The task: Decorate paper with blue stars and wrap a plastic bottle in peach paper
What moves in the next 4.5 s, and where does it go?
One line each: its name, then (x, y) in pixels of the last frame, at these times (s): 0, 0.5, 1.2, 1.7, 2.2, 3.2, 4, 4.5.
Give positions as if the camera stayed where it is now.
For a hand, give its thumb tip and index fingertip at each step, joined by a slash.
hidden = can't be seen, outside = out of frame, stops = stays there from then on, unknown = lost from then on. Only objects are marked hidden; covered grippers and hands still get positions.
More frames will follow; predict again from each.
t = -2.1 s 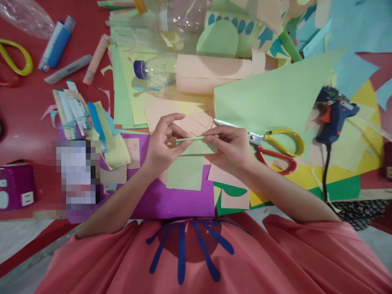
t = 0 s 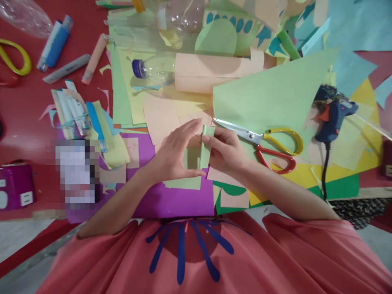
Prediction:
light green rolled paper tube: (205, 147) (204, 146) (203, 147) (201, 144) (199, 144) (194, 143) (188, 139) (186, 139)
blue hot glue gun: (333, 113) (333, 113) (333, 113) (333, 113) (333, 113) (333, 113) (358, 94) (250, 111)
left hand: (206, 177)/(203, 122) (205, 175)/(197, 119) (204, 173)/(201, 127) (203, 169)/(197, 121) (203, 146)/(196, 146) (194, 144)/(191, 145) (191, 139)/(183, 141) (191, 137)/(182, 139)
right hand: (201, 136)/(201, 142) (202, 134)/(213, 152) (194, 149)/(202, 155) (195, 146)/(210, 155) (192, 148)/(207, 156) (323, 133)/(336, 139) (346, 99)/(314, 116) (232, 136)/(234, 131)

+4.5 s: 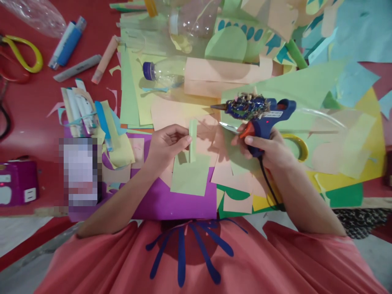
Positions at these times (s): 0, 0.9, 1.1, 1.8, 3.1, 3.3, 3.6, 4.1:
light green rolled paper tube: (193, 141) (196, 144) (196, 144) (196, 144) (193, 138) (192, 136) (191, 136) (189, 133)
blue hot glue gun: (260, 117) (253, 129) (253, 129) (253, 129) (245, 135) (245, 135) (244, 137) (243, 139)
left hand: (198, 140)/(188, 141) (194, 144)/(194, 144) (195, 143)/(194, 145) (195, 143)/(194, 145) (194, 139)/(188, 139) (195, 137)/(186, 139) (196, 135)/(185, 136) (193, 132)/(182, 134)
right hand: (240, 140)/(241, 135) (233, 144)/(239, 150) (232, 144)/(240, 151) (231, 145)/(241, 152) (226, 150)/(241, 160) (226, 151)/(240, 159) (224, 152)/(238, 158) (223, 155)/(233, 157)

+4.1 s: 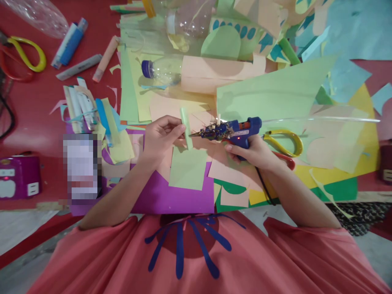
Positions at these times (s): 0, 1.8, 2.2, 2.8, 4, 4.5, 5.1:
light green rolled paper tube: (186, 128) (179, 124) (183, 126) (190, 132) (203, 142) (200, 144) (207, 137)
blue hot glue gun: (236, 131) (337, 114) (312, 114) (303, 113) stops
left hand: (189, 127)/(179, 130) (181, 121)/(175, 124) (187, 123)/(177, 128) (195, 131)/(184, 134) (202, 146)/(198, 144) (201, 146)/(199, 147) (195, 140)/(192, 137)
right hand: (219, 150)/(229, 152) (325, 123)/(325, 125) (312, 114)/(322, 128) (194, 150)/(196, 144) (203, 145)/(202, 146) (203, 145)/(201, 148) (210, 138)/(208, 141)

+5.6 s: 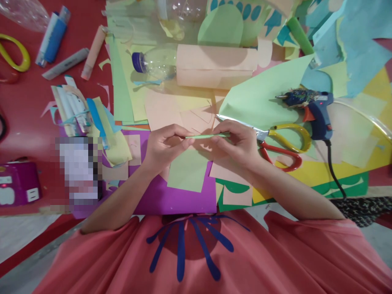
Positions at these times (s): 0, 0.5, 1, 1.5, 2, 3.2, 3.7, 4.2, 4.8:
light green rolled paper tube: (207, 136) (206, 139) (205, 135) (206, 139) (206, 139) (202, 139) (198, 131) (186, 106) (180, 105)
light green paper square: (187, 169) (187, 169) (187, 169) (187, 169) (187, 169) (187, 169) (187, 169) (187, 169) (193, 160)
left hand: (195, 141)/(191, 139) (204, 146)/(203, 139) (199, 141)/(199, 137) (201, 142)/(197, 138) (202, 141)/(199, 140) (199, 142)/(194, 141) (195, 134)/(184, 135) (173, 117)/(160, 120) (180, 124)/(182, 119)
right hand: (209, 137)/(208, 141) (207, 140)/(206, 141) (208, 143)/(205, 127) (209, 144)/(201, 138) (213, 145)/(201, 141) (211, 144)/(197, 139) (215, 132)/(217, 132) (193, 162)/(200, 148) (199, 152)/(203, 151)

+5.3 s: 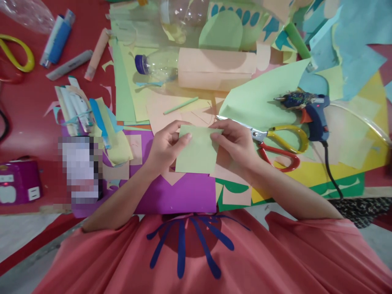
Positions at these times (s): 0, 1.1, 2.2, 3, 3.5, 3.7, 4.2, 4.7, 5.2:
light green paper square: (198, 149) (200, 153) (202, 156) (198, 159) (200, 151) (199, 150) (196, 156) (198, 159) (202, 156)
left hand: (195, 137)/(194, 133) (205, 144)/(202, 139) (200, 140)/(201, 138) (203, 147)/(203, 144) (193, 135)/(194, 135) (194, 138)/(193, 133) (199, 141)/(201, 141) (201, 142)/(202, 140) (198, 137)/(199, 133)
right hand: (210, 136)/(208, 133) (203, 144)/(200, 141) (207, 137)/(205, 140) (207, 144)/(201, 148) (212, 138)/(207, 141) (211, 138)/(207, 141) (206, 141)/(204, 144) (204, 142)/(205, 139) (207, 137)/(207, 137)

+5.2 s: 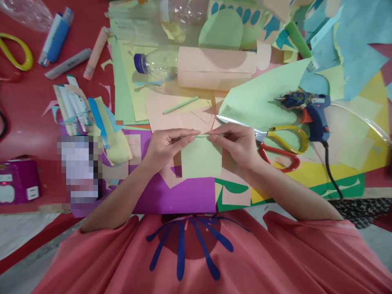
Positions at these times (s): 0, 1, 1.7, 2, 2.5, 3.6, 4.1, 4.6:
left hand: (198, 137)/(199, 133) (198, 140)/(200, 141) (199, 137)/(199, 139) (200, 137)/(200, 134) (196, 132)/(200, 132) (193, 138)/(198, 135) (198, 141)/(201, 141) (201, 138)/(203, 139)

